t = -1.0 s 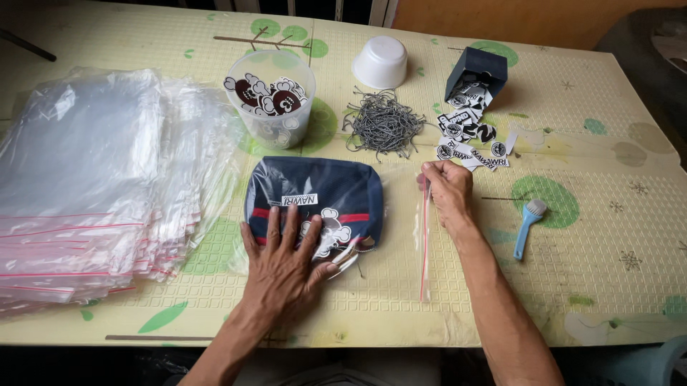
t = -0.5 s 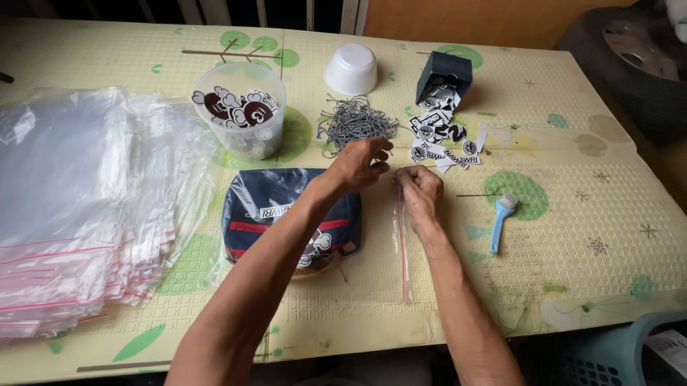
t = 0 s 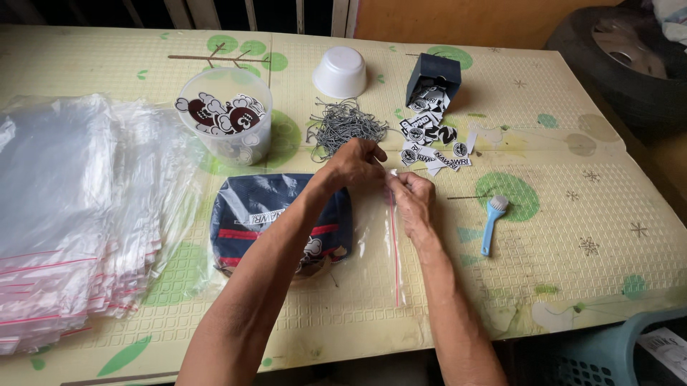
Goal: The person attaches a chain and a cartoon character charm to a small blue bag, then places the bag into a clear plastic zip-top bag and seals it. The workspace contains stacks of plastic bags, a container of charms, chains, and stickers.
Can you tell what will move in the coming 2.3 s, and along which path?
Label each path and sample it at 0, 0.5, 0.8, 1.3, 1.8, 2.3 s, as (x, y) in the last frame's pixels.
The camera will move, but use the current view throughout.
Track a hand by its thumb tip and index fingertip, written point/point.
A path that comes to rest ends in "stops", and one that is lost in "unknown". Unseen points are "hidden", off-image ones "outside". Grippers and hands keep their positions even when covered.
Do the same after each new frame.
right hand: (387, 178)/(384, 183) (383, 178)/(382, 183) (387, 178)/(385, 184) (389, 196)/(389, 200) (387, 225)/(387, 229) (391, 260)/(393, 268)

